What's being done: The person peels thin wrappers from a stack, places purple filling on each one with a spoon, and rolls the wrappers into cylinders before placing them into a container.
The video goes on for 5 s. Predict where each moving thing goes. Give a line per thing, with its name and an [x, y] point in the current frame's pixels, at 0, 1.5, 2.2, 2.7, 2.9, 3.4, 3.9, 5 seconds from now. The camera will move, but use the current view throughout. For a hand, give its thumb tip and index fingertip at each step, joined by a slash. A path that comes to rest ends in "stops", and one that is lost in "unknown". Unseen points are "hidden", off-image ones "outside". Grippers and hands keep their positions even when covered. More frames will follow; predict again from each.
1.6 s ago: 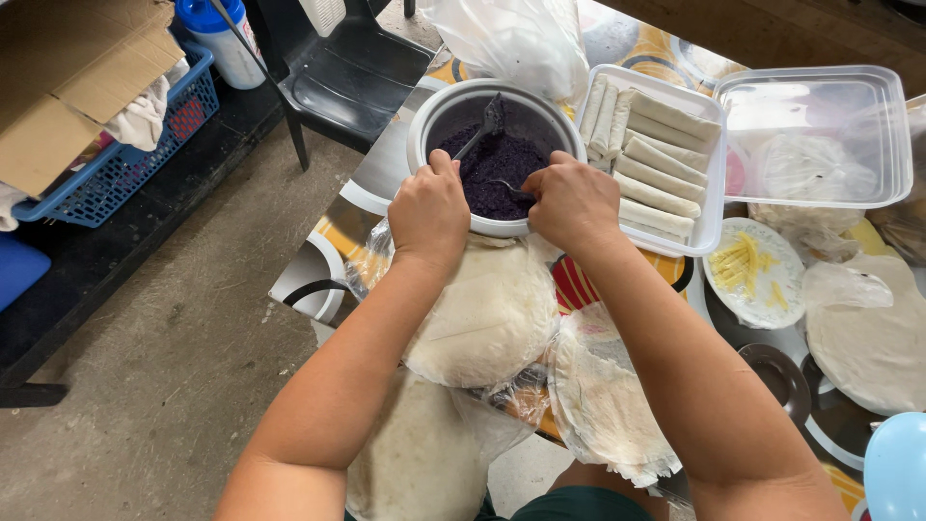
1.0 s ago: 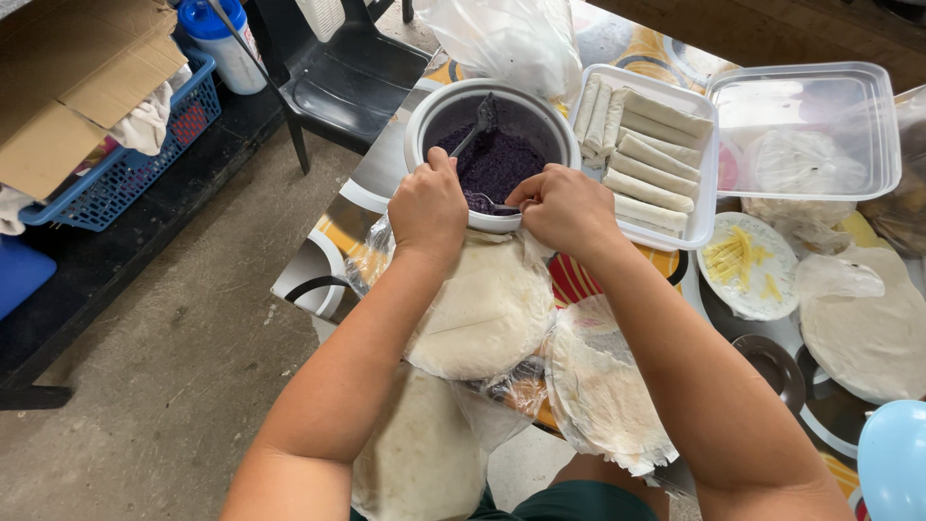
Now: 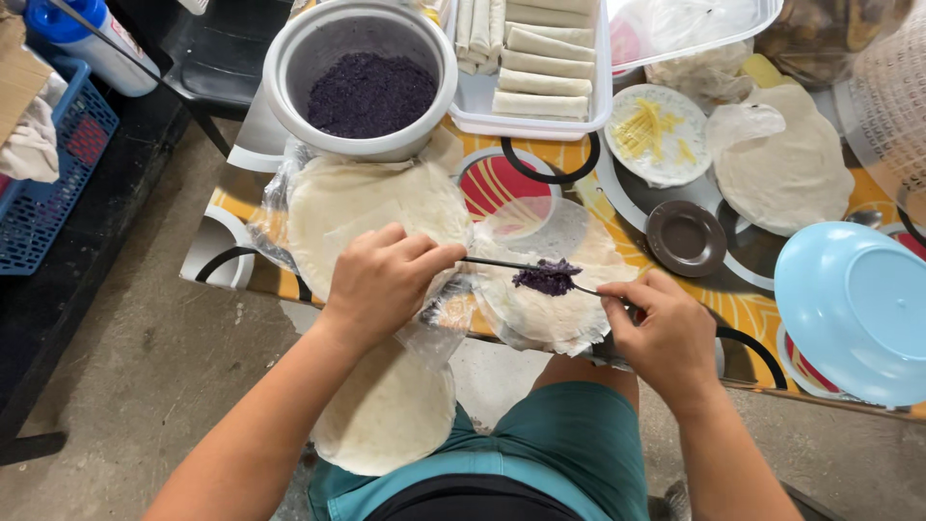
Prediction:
metal spoon: [582, 288] [582, 296] [572, 299] [575, 295] [571, 301] [608, 298] [573, 305] [634, 299]
portion of purple filling: [547, 276] [543, 282] [539, 281] [539, 283] [537, 283] [546, 283] [539, 289] [567, 279]
right hand: [602, 298]/[600, 290] [614, 315]/[610, 302] [610, 323]/[589, 305] [610, 311]/[598, 298] [611, 321]/[591, 305] [637, 316]/[626, 300] [602, 333]/[592, 310] [653, 315]/[654, 300]

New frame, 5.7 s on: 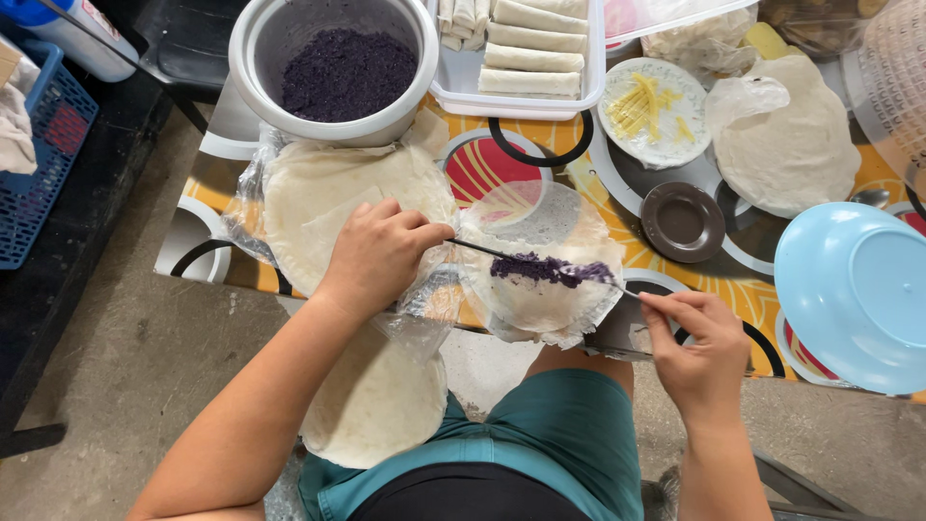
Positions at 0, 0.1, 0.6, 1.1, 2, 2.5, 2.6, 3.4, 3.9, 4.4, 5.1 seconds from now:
black plastic spatula: [480, 249] [482, 248] [480, 250] [469, 242] [514, 227] [503, 250] [509, 258] [509, 266] [404, 190] [353, 113] [350, 112]
metal spoon: [622, 289] [630, 288] [579, 287] [581, 293] [591, 289] [615, 297] [615, 298] [614, 291] [631, 262] [391, 104] [368, 101]
portion of purple filling: [550, 269] [551, 268] [534, 271] [534, 271] [532, 272] [549, 274] [550, 274] [554, 277] [522, 283] stops
left hand: [419, 242]/[447, 236] [421, 241]/[449, 237] [422, 244]/[444, 235] [417, 240]/[430, 233] [464, 269]/[474, 258] [450, 278]/[458, 261] [452, 279]/[458, 268] [453, 284]/[459, 271] [367, 253]/[377, 225] [351, 110]/[340, 99] [493, 340]/[511, 318]
right hand: [647, 307]/[649, 293] [650, 304]/[655, 289] [604, 311]/[601, 295] [595, 315]/[599, 298] [616, 306]/[615, 294] [644, 315]/[644, 303] [643, 316]/[642, 305] [657, 304]/[642, 293] [662, 273]/[658, 258] [396, 108]/[387, 79] [562, 353]/[561, 317]

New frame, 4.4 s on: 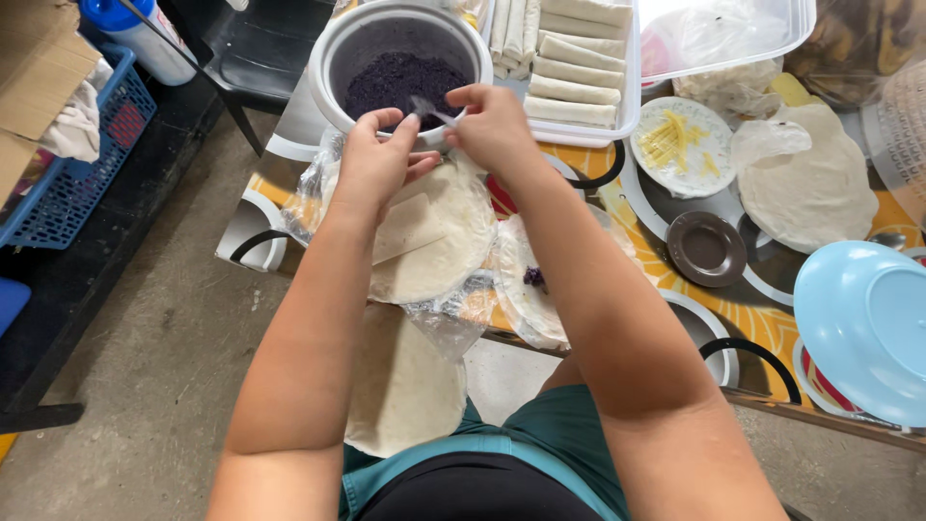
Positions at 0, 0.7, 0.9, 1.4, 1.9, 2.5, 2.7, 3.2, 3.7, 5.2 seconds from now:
metal spoon: [441, 117] [422, 112] stops
thin wrapper: [532, 284] [569, 284] [572, 282] [572, 284] [572, 273] [570, 278] [571, 277] [567, 283] [571, 280] [580, 280]
portion of purple filling: [534, 276] [534, 276] [534, 276] [591, 284] hidden hidden hidden hidden hidden hidden
left hand: [413, 117]/[401, 108] [521, 343]/[541, 323] [528, 337]/[541, 325] [530, 340]/[538, 318] [542, 268]/[537, 245] [549, 302]/[570, 270] [548, 302]/[569, 274] [499, 291]/[500, 281] [503, 304]/[515, 283] [568, 325]/[592, 281]
right hand: [452, 120]/[446, 93] [587, 362]/[589, 326] [591, 348]/[590, 329] [613, 342]/[610, 328] [609, 288]/[619, 269] [579, 301]/[579, 273] [580, 302]/[578, 275] [554, 318]/[519, 283] [544, 321]/[533, 286] [615, 321]/[615, 305]

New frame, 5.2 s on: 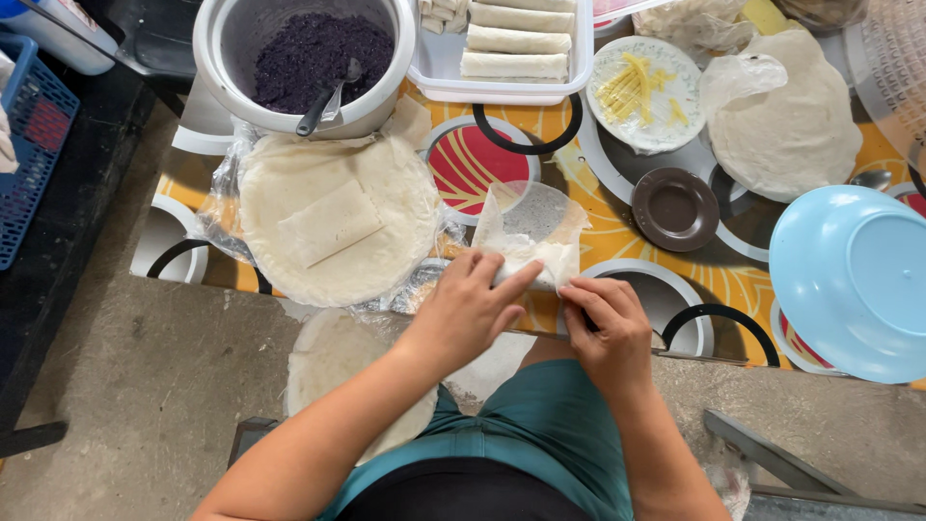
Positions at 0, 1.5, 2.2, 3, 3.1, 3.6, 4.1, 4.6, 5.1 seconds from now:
thin wrapper: [530, 260] [525, 249] [529, 268] [533, 264] [536, 263] [501, 260] [498, 258] [531, 264] [531, 243]
left hand: [519, 313]/[538, 264] [483, 266]/[494, 240] [486, 266]/[494, 257] [513, 291]/[540, 255] [513, 292]/[539, 255] [515, 293]/[528, 257] [511, 289]/[512, 265] [473, 278]/[496, 251] [473, 246]/[498, 225]
right hand: [568, 303]/[565, 286] [558, 275]/[561, 252] [571, 272]/[572, 266] [627, 234]/[651, 195] [620, 240]/[642, 199] [516, 289]/[517, 218] [491, 289]/[483, 213] [552, 286]/[570, 211] [574, 246]/[579, 240]

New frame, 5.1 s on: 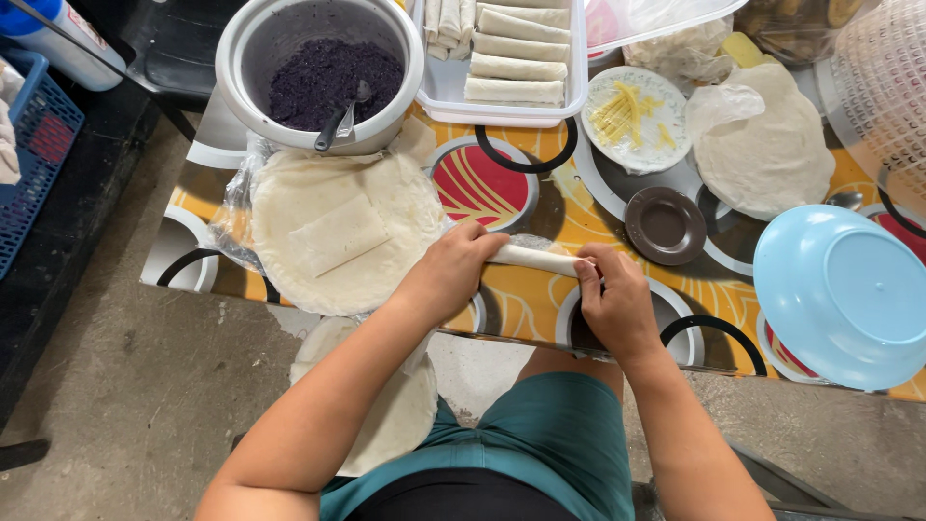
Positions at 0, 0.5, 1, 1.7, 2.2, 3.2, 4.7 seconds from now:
thin wrapper: [535, 258] [536, 253] [539, 236] [523, 218] [520, 18] [530, 35] [530, 35]
small stack of round wrappers: [365, 397] [365, 397] [365, 397] [365, 397] [365, 397] [354, 370] [345, 399]
left hand: [481, 259]/[504, 240] [503, 268]/[517, 244] [505, 229]/[524, 216] [520, 210]/[526, 197] [399, 273]/[393, 234] [291, 375]/[263, 362] [321, 419]/[326, 399]
right hand: [577, 261]/[581, 255] [557, 274]/[557, 253] [561, 239]/[554, 220] [535, 231]/[529, 200] [536, 30]/[533, 2] outside [333, 412]/[341, 410]

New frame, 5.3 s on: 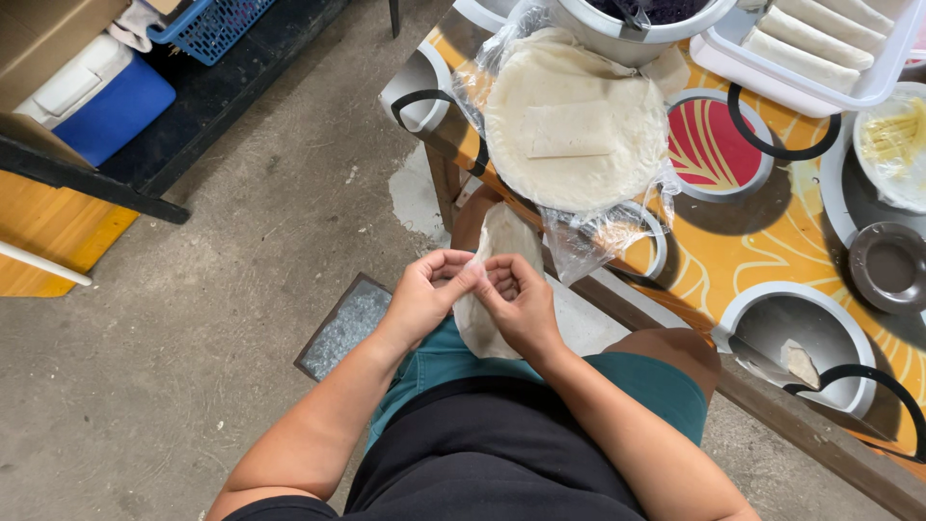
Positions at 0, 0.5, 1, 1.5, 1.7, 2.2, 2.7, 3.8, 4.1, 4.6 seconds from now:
small stack of round wrappers: [501, 279] [480, 253] [478, 265] [477, 262] [478, 260] [488, 260] [489, 264] [491, 274] [485, 284] [471, 293]
thin wrapper: hidden hidden hidden hidden hidden hidden hidden [483, 261] [484, 258] [489, 237]
left hand: [475, 268]/[477, 260] [461, 298]/[459, 297] [459, 319]/[435, 287] [448, 317]/[440, 289] [450, 317]/[446, 293] [463, 308]/[448, 278] [458, 294]/[455, 285] [452, 285]/[443, 256] [436, 293]/[435, 254] [432, 281]/[423, 263]
right hand: [474, 281]/[482, 271] [470, 285]/[478, 279] [468, 312]/[476, 306] [458, 314]/[457, 300] [471, 300]/[470, 286] [472, 299]/[470, 293] [462, 303]/[463, 280] [475, 290]/[469, 267] [505, 271]/[491, 254] [508, 259]/[502, 241]

